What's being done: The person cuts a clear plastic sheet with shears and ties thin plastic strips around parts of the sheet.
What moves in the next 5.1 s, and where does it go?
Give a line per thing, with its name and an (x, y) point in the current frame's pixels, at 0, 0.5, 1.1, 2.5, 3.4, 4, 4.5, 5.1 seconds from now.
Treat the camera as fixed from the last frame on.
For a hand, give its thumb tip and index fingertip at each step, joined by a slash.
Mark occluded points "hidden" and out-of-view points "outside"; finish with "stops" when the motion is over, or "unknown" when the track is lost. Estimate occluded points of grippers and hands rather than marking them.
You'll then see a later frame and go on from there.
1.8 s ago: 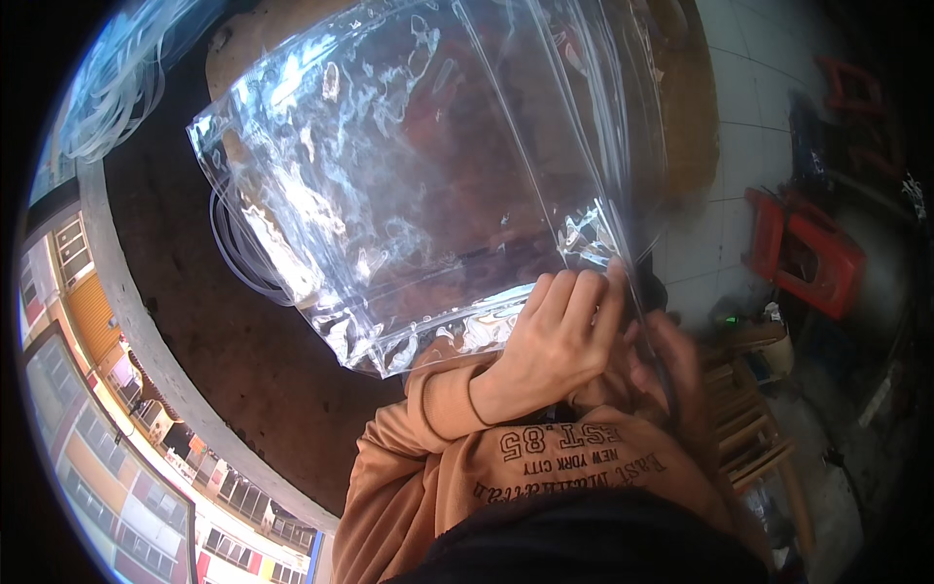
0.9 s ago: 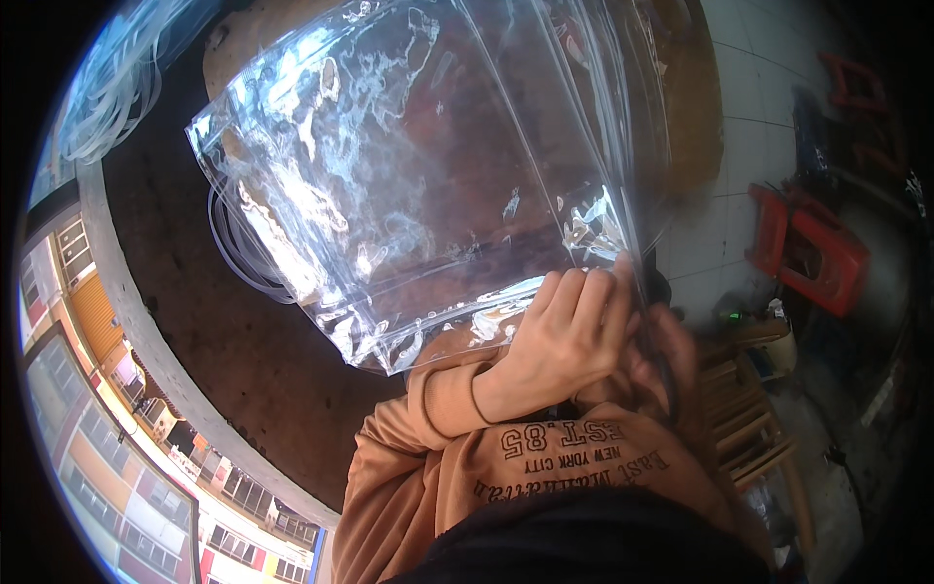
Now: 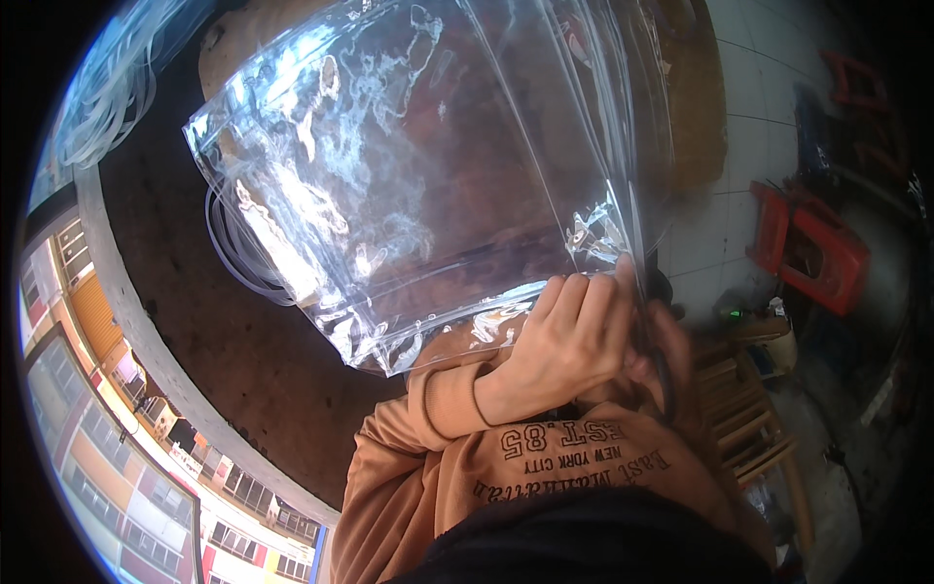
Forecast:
black-handled metal shears: (639, 295) (641, 293) (641, 290) (635, 281) (712, 114) stops
left hand: (599, 315)/(626, 253) (599, 311)/(626, 252) (598, 318)/(627, 255) (595, 318)/(622, 264) (581, 342)/(608, 303) (580, 343)/(608, 303) (578, 337)/(600, 314) (578, 359)/(589, 340)
right hand: (636, 366)/(626, 321) (624, 365)/(632, 325) (625, 354)/(632, 319) (616, 348)/(630, 305) (652, 290)/(640, 268) (631, 301)/(628, 279) (616, 160)/(611, 150) (702, 213)/(720, 188)

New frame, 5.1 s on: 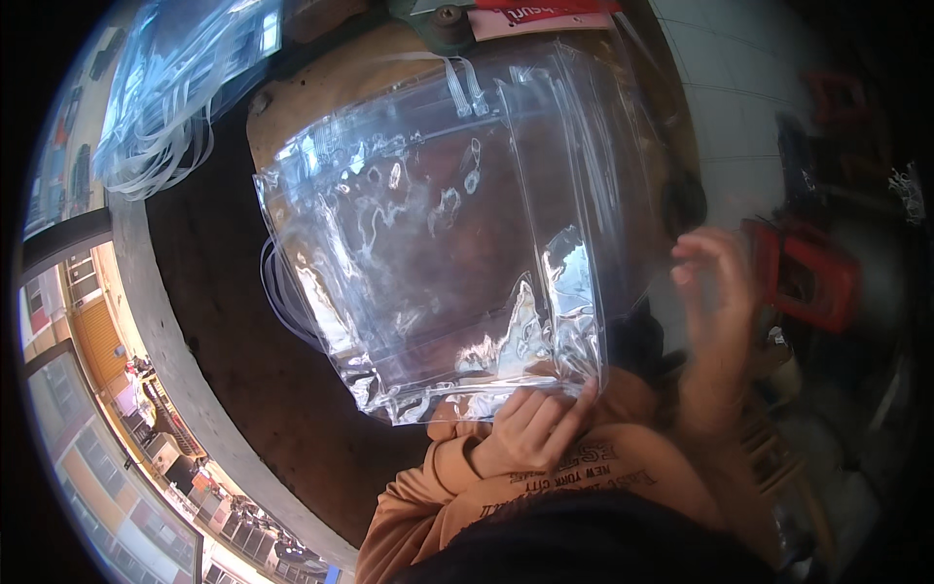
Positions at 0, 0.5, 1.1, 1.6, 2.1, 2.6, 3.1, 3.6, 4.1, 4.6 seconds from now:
clear plastic sheet (flat bag): (438, 251) (438, 251) (443, 243) (429, 277) (432, 257) stops
black-handled metal shears: (676, 181) (676, 181) (676, 181) (676, 181) (676, 181) (676, 181) (675, 181) (692, 243) (634, 287) (635, 288)
left hand: (579, 399)/(587, 381) (576, 401)/(595, 373) (577, 396)/(586, 374) (582, 407)/(598, 379) (504, 355)/(535, 281) (549, 234)/(548, 221) (556, 233)/(551, 219) (570, 230)/(566, 222) stops
right hand: (672, 263)/(687, 240) (604, 320)/(616, 317) (680, 182)/(685, 183) (577, 335)/(562, 307) (590, 280)/(569, 273) (682, 218)/(692, 188) (674, 228)/(689, 182) (682, 301)/(687, 243) (657, 326)/(667, 302) (655, 332)/(666, 310)

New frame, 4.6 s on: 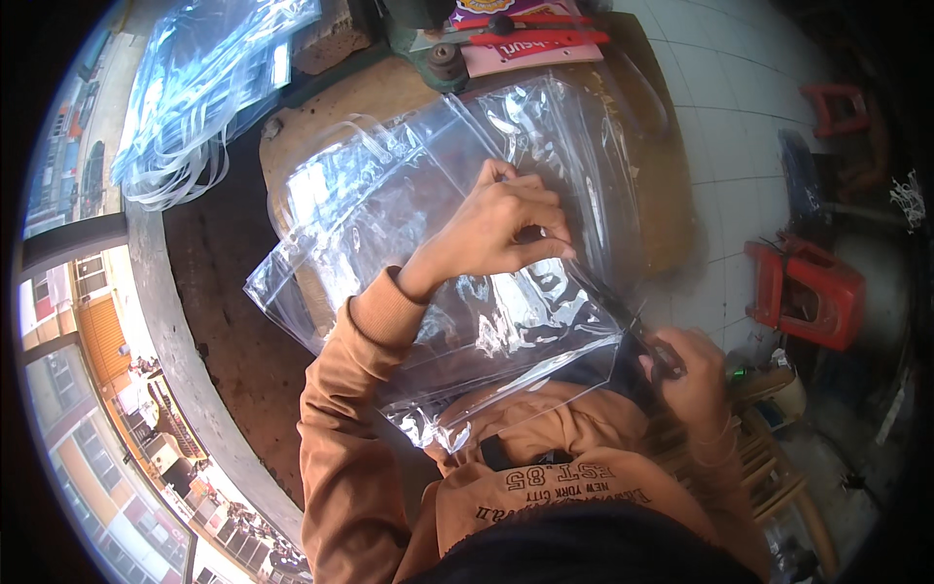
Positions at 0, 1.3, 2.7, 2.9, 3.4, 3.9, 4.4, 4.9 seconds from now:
black-handled metal shears: (622, 315) (608, 318) (606, 315) (606, 316) (610, 316) (669, 292) (658, 219) (658, 219)
left hand: (564, 260)/(556, 252) (550, 250)/(543, 232) (548, 240)/(537, 224) (549, 240)/(539, 222) (552, 237)/(538, 222) (558, 249)/(551, 232) (565, 299)/(568, 292) (560, 299)/(572, 293)
right hand: (646, 357)/(656, 336) (614, 383)/(633, 349) (604, 388)/(617, 344) (606, 380)/(615, 342) (610, 381)/(620, 341) (645, 318)/(669, 281) (658, 254)/(668, 214) (579, 320)/(586, 306)

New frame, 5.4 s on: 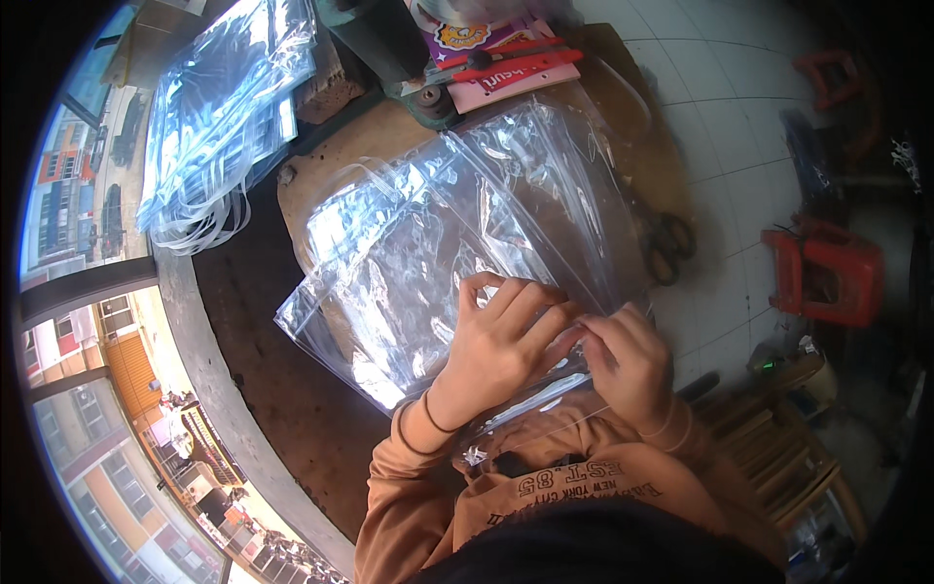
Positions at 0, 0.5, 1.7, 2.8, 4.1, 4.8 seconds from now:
black-handled metal shears: (651, 223) (651, 223) (651, 223) (626, 325) (611, 335) (607, 328)
left hand: (569, 330)/(574, 309) (555, 341)/(567, 321) (562, 289)/(554, 277) (560, 274)/(550, 258) (535, 250)/(528, 236) (545, 252)/(534, 241)
right hand: (588, 331)/(588, 317) (583, 336)/(587, 321) (668, 260)/(670, 221) (656, 363)/(673, 339) (624, 394)/(628, 371) (613, 382)/(635, 333)

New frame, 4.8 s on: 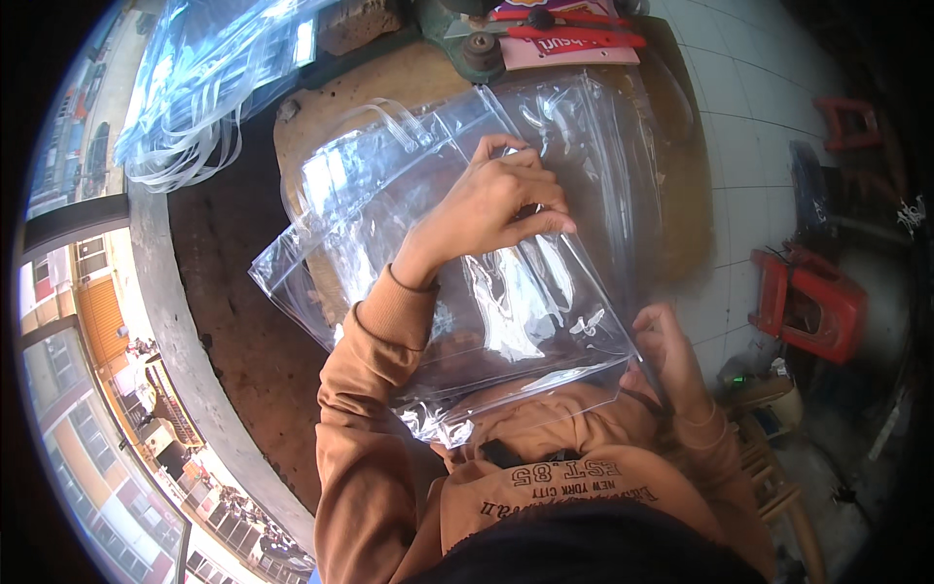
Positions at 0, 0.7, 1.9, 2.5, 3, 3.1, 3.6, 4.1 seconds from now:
black-handled metal shears: (619, 324) (618, 318) (617, 313) (615, 306) (699, 268) (686, 235) (679, 214) (679, 214)
left hand: (566, 235)/(554, 221) (570, 234)/(557, 219) (562, 231)/(551, 212) (558, 221)/(547, 202) (562, 246)/(563, 227) (571, 267)/(575, 249) (580, 279)/(573, 265) (425, 107)/(414, 112)
right hand: (614, 379)/(638, 331) (615, 390)/(616, 348) (612, 384)/(612, 338) (609, 380)/(614, 333) (669, 305)/(696, 272) (672, 282)/(703, 244) (585, 307)/(603, 280) (546, 335)/(557, 316)

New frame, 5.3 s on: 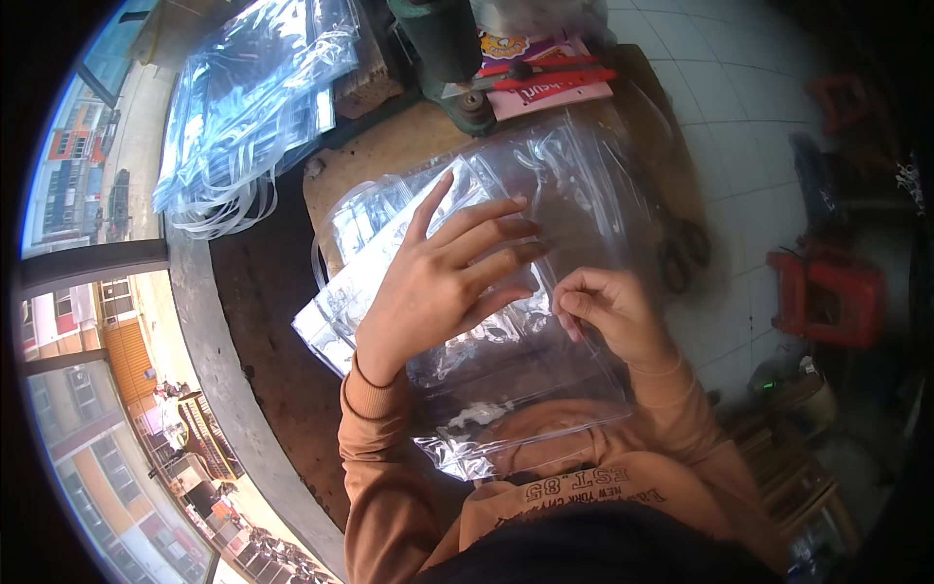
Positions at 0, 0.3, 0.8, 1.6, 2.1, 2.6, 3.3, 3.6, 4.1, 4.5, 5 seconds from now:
clear plastic sheet (flat bag): (461, 333) (462, 330) (462, 328) (463, 327) (467, 325) (484, 321) (520, 337) stops
black-handled metal shears: (670, 226) (670, 226) (679, 242) (617, 336) (610, 351) (677, 347) (624, 318) (623, 315) (619, 316) (616, 319) (613, 321)
left hand: (518, 293)/(528, 249) (544, 286)/(536, 272) (545, 277)/(537, 264) (546, 275)/(533, 258) (512, 241)/(483, 215) (526, 234)/(489, 225) (566, 219)/(509, 232) (562, 216)/(511, 230) (549, 211)/(491, 227) (548, 218)/(487, 234) (546, 225)/(485, 238)
right hand: (563, 295)/(553, 305) (633, 255)/(631, 246) (694, 289)/(694, 236) (654, 374)/(655, 349) (623, 406)/(623, 383) (669, 418)/(667, 361) (639, 416)/(633, 348) (638, 414)/(631, 344) (639, 414)/(629, 344) (630, 416)/(623, 345) (624, 416)/(619, 341)

